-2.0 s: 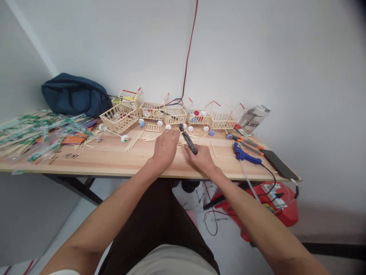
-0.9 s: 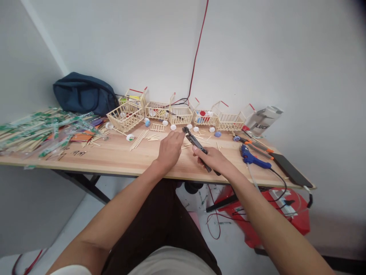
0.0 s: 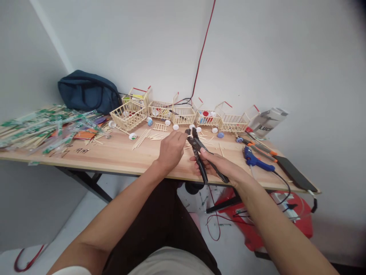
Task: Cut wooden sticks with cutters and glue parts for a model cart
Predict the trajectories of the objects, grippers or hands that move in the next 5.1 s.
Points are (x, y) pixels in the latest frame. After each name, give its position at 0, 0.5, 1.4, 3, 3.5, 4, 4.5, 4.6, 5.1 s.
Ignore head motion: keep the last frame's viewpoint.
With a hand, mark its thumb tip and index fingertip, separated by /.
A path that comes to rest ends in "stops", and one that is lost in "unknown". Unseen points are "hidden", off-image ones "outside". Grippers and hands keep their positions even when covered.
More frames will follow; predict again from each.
black ratchet cutters: (199, 149) (208, 152) (207, 160) (208, 173) (207, 172) (208, 155) (196, 160) (206, 159) (205, 170)
short wooden sticks: (190, 135) (185, 139) (188, 141) (196, 162) (195, 162) (191, 161) (192, 165) (190, 160) (194, 162)
left hand: (184, 140)/(187, 141) (185, 141)/(183, 145) (190, 144)/(190, 150) (197, 165)/(195, 176) (196, 166)/(197, 173) (199, 161)/(196, 167) (201, 165)/(197, 171) (196, 164)/(195, 170) (190, 169)/(189, 170)
right hand: (199, 149)/(192, 161) (209, 164)/(196, 165) (214, 169)/(191, 179) (213, 182)/(196, 185) (210, 181)/(207, 196) (198, 174)/(203, 163) (194, 174)/(197, 169) (202, 172)/(200, 173) (208, 182)/(205, 188)

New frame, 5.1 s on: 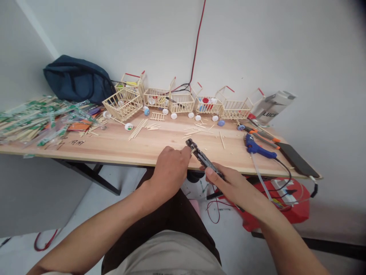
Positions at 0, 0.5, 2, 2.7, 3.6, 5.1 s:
black ratchet cutters: (202, 158) (201, 159) (199, 155) (185, 128) (207, 131) (214, 131)
short wooden sticks: (192, 150) (191, 151) (189, 147) (179, 121) hidden (196, 139)
left hand: (187, 157)/(186, 159) (179, 159)/(185, 161) (179, 156)/(185, 153) (174, 125)/(175, 124) (152, 125)/(152, 127) (199, 142)/(193, 143)
right hand: (205, 170)/(203, 176) (205, 169)/(200, 177) (199, 166)/(208, 177) (183, 135)/(187, 146) (205, 130)/(198, 138) (201, 134)/(199, 141)

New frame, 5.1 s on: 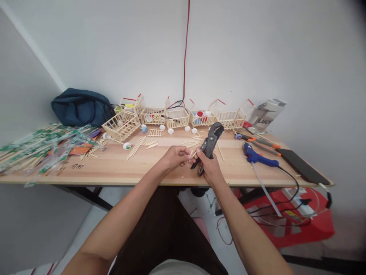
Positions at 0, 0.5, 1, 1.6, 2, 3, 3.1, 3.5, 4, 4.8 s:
black ratchet cutters: (209, 144) (210, 144) (209, 145) (209, 145) (207, 145) (200, 147) (199, 148) (202, 170) (200, 181) (202, 183)
short wooden sticks: (193, 154) (192, 155) (172, 151) (171, 151) (177, 156) (186, 168) (186, 167) (183, 165) (188, 168) (192, 174)
left hand: (196, 158)/(191, 158) (196, 160)/(192, 159) (174, 154)/(172, 153) (175, 154)/(172, 155) (184, 161)/(178, 160) (189, 171)/(191, 174) (190, 171)/(190, 173) (180, 170)/(183, 177) (181, 175)/(184, 178) (181, 182)/(187, 181)
right hand: (197, 149)/(196, 156) (196, 149)/(196, 153) (198, 148)/(197, 152) (197, 149)/(197, 151) (196, 149)/(195, 152) (188, 160)/(190, 163) (187, 160)/(189, 163) (202, 178)/(201, 192) (203, 190)/(202, 204) (203, 196)/(202, 204)

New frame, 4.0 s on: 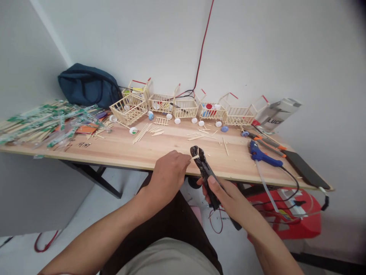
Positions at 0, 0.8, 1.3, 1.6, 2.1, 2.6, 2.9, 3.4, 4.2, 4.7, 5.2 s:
black ratchet cutters: (205, 170) (208, 173) (207, 177) (208, 178) (219, 178) (221, 168) (219, 162) (225, 147) (225, 147) (228, 146) (224, 142)
short wooden sticks: (194, 157) (199, 163) (199, 168) (202, 170) (199, 164) (202, 174) (201, 179) hidden hidden hidden (193, 140)
left hand: (188, 163)/(190, 167) (187, 169)/(193, 169) (190, 175)/(193, 173) (193, 176)/(196, 175) (201, 170)/(201, 177) (205, 178)/(207, 185) (207, 182)/(207, 189) (155, 129)/(157, 130) (187, 132)/(188, 132) (191, 129)/(194, 130) (198, 142)/(192, 141)
right hand: (209, 179)/(204, 192) (208, 185)/(205, 193) (205, 187)/(202, 197) (206, 189)/(201, 197) (220, 184)/(209, 193) (210, 176)/(211, 191) (205, 171)/(206, 178) (216, 150)/(211, 155) (220, 149)/(214, 154) (222, 149)/(215, 154) (213, 145)/(208, 147)

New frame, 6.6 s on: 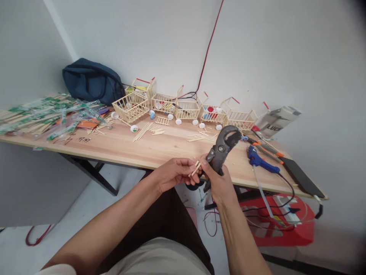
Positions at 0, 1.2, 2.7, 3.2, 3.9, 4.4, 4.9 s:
black ratchet cutters: (218, 155) (221, 164) (220, 173) (217, 181) (232, 170) (221, 169) (221, 170)
short wooden sticks: (195, 169) (194, 178) (196, 179) (197, 179) (203, 183) (201, 181) (200, 184)
left hand: (201, 168)/(198, 173) (199, 179)/(198, 185) (202, 180)/(199, 188) (205, 178)/(199, 186) (203, 178)/(202, 184) (208, 181)/(203, 191) (207, 184)/(201, 193)
right hand: (202, 160)/(200, 164) (202, 169)/(202, 173) (203, 176)/(203, 178) (202, 181)/(203, 183) (213, 176)/(212, 180) (206, 176)/(206, 177) (205, 179)/(204, 180)

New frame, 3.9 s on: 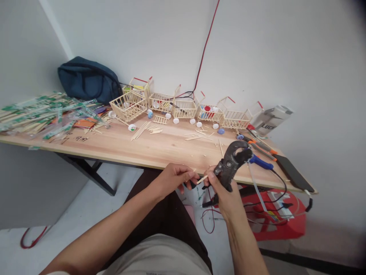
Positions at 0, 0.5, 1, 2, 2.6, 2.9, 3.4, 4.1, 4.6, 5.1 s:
black ratchet cutters: (228, 167) (217, 166) (217, 167) (225, 165) (223, 166) (223, 164) (218, 166) (218, 167) (208, 181) (208, 180)
short wooden sticks: (200, 180) (199, 178) (197, 180) (201, 177) (199, 175) (200, 177) (197, 181) (196, 173) (195, 169) (196, 171)
left hand: (200, 174)/(199, 181) (204, 177)/(200, 187) (204, 180)/(198, 189) (197, 177)/(197, 182) (197, 175)/(196, 181) (197, 183)/(199, 183) (199, 187)/(198, 186) (199, 179)/(194, 186) (190, 172)/(190, 178) (184, 178)/(190, 178)
right hand: (209, 173)/(208, 176) (203, 173)/(203, 174) (202, 176)/(201, 177) (208, 172)/(207, 175) (205, 172)/(206, 176) (206, 171)/(206, 176) (204, 174)/(203, 178) (209, 175)/(205, 177) (212, 191)/(203, 198) (209, 191)/(205, 201)

